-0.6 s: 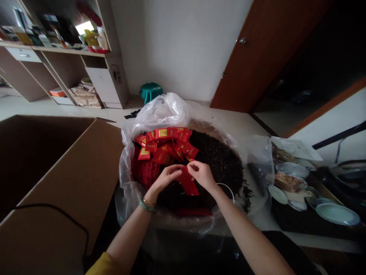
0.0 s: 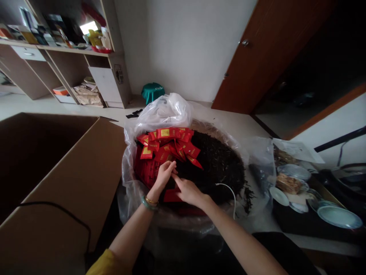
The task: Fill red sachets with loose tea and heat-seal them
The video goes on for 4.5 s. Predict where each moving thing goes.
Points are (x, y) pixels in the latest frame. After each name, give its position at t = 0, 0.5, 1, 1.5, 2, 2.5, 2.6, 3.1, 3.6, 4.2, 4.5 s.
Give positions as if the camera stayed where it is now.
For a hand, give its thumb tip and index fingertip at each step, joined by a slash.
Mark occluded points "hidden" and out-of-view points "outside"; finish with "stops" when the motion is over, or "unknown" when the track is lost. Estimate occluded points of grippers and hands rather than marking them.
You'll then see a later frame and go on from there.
red tea sachet: (173, 195) (180, 172) (180, 173) (187, 165) (187, 172) (187, 174) (187, 174) (177, 169) (173, 166) stops
black handheld heat sealer: (190, 187) (190, 187) (190, 187) (190, 187) (190, 187) (190, 187) (190, 187) (190, 187) (196, 170) (205, 175) (205, 175)
left hand: (177, 161)/(175, 167) (183, 168)/(183, 170) (182, 169)/(182, 170) (185, 173)/(184, 158) (189, 178)/(188, 164) (187, 180)/(187, 165) (184, 180)/(187, 165) (178, 173)/(176, 163) (176, 170)/(171, 161) (174, 169)/(168, 160) (174, 168)/(168, 160)
right hand: (178, 193)/(171, 174) (185, 166)/(183, 154) (183, 165)/(183, 170) (189, 164)/(186, 165) (189, 166)/(185, 171) (192, 163)/(179, 171) (192, 163)/(178, 172) (196, 160)/(184, 167) (204, 180)/(202, 172) (177, 185)/(174, 184) (184, 177)/(182, 176)

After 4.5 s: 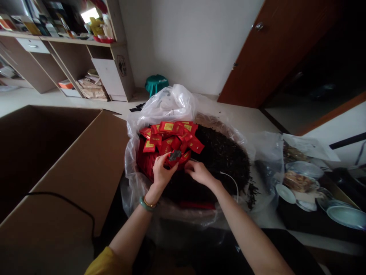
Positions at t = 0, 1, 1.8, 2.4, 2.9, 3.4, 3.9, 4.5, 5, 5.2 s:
handful of loose tea leaves: hidden hidden hidden hidden hidden hidden hidden hidden (188, 154) (179, 156)
right hand: (186, 171)/(183, 170) (178, 193)/(168, 167) (179, 176)/(174, 168) (175, 157)/(170, 152) (176, 159)/(167, 150) (179, 161)/(173, 159) (188, 160)/(180, 160) (178, 184)/(169, 171) (186, 159)/(182, 153) (177, 160)/(172, 154)

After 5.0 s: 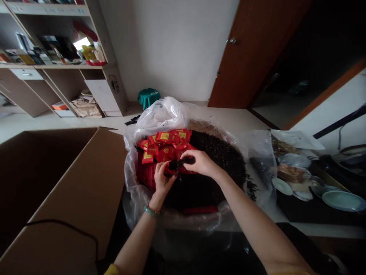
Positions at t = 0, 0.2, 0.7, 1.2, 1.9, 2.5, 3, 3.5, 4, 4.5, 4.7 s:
red tea sachet: (170, 169) (170, 169) (173, 170) (169, 167) (179, 172) (178, 177) (183, 170) (180, 180) (176, 180) (176, 182) (178, 173)
handful of loose tea leaves: (185, 160) (177, 163) (177, 164) hidden hidden hidden hidden hidden hidden hidden hidden
left hand: (176, 172)/(170, 162) (177, 172)/(171, 162) (178, 173)/(173, 162) (173, 169)/(167, 162) (184, 175)/(182, 170) (176, 170)/(177, 170) (184, 179)/(175, 160) (179, 172)/(179, 171) (174, 169)/(173, 170) (177, 171)/(177, 170) (183, 177)/(178, 169)
right hand: (184, 165)/(180, 160) (176, 168)/(171, 163) (178, 166)/(180, 164) (189, 171)/(189, 171) (181, 162)/(181, 162) (179, 169)/(187, 175) (186, 168)/(184, 170) (183, 172)/(183, 173) (180, 172)/(184, 167) (178, 170)/(179, 172) (183, 168)/(180, 165)

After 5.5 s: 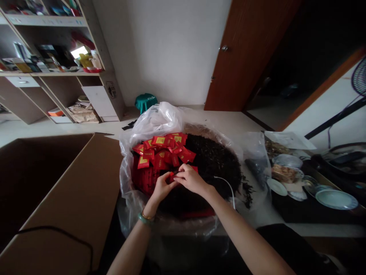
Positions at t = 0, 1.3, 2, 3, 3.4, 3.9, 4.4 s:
red tea sachet: (173, 178) (169, 181) (171, 185) (170, 187) (171, 187) (169, 186) (173, 185)
black handheld heat sealer: hidden (197, 173) (174, 170) (171, 170) (172, 171) (177, 160) (179, 160)
left hand: (179, 181)/(175, 178) (174, 175)/(173, 174) (177, 179)/(175, 179) (178, 180)/(176, 180) (178, 180)/(177, 180) (169, 171)/(169, 171) (168, 171)/(170, 174)
right hand: (174, 178)/(175, 180) (195, 179)/(193, 167) (175, 177)/(174, 169) (174, 174)/(172, 168) (174, 175)/(173, 170) (175, 169)/(177, 154) (177, 170)/(178, 157)

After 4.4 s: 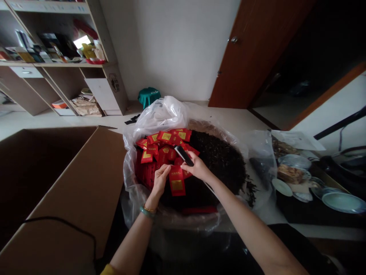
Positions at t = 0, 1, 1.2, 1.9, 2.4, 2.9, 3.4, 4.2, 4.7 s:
red tea sachet: (177, 181) (181, 154) stops
red tea sachet: hidden (199, 210) (200, 209) (192, 190) (190, 190) (192, 194) (186, 186) (187, 176) (188, 179)
black handheld heat sealer: (184, 156) (202, 159) (203, 160) (212, 164) stops
left hand: (172, 167)/(173, 170) (189, 207)/(189, 204) (191, 214)/(188, 209) (182, 179)/(182, 177) (181, 177)/(183, 174) (181, 185)/(183, 182) (186, 179)/(187, 178) (184, 175)/(184, 166) (185, 176)/(186, 170)
right hand: (181, 166)/(182, 153) (200, 163)/(205, 154) (202, 164)/(203, 155) (189, 179)/(188, 181) (189, 179)/(188, 176) (192, 184)/(185, 179) (193, 170)/(188, 165) (190, 172)/(193, 178) (188, 173)/(183, 175)

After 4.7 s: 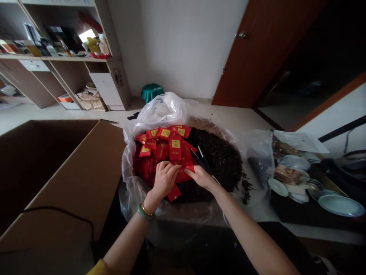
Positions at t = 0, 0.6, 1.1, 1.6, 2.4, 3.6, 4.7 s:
red tea sachet: (183, 173) (184, 174) (182, 176) (180, 173) (173, 169) (177, 169) (177, 171)
handful of loose tea leaves: hidden hidden hidden hidden hidden (184, 156) (178, 164)
left hand: (179, 171)/(181, 165) (181, 179)/(184, 164) (182, 180)/(184, 167) (181, 176)/(181, 165) (178, 170)/(174, 161) (181, 174)/(177, 164) (181, 173)/(177, 164)
right hand: (182, 168)/(178, 170) (184, 167)/(175, 170) (186, 165)/(177, 179) (188, 162)/(186, 172) (187, 193)/(177, 178) (181, 165)/(179, 158) (181, 165)/(177, 164)

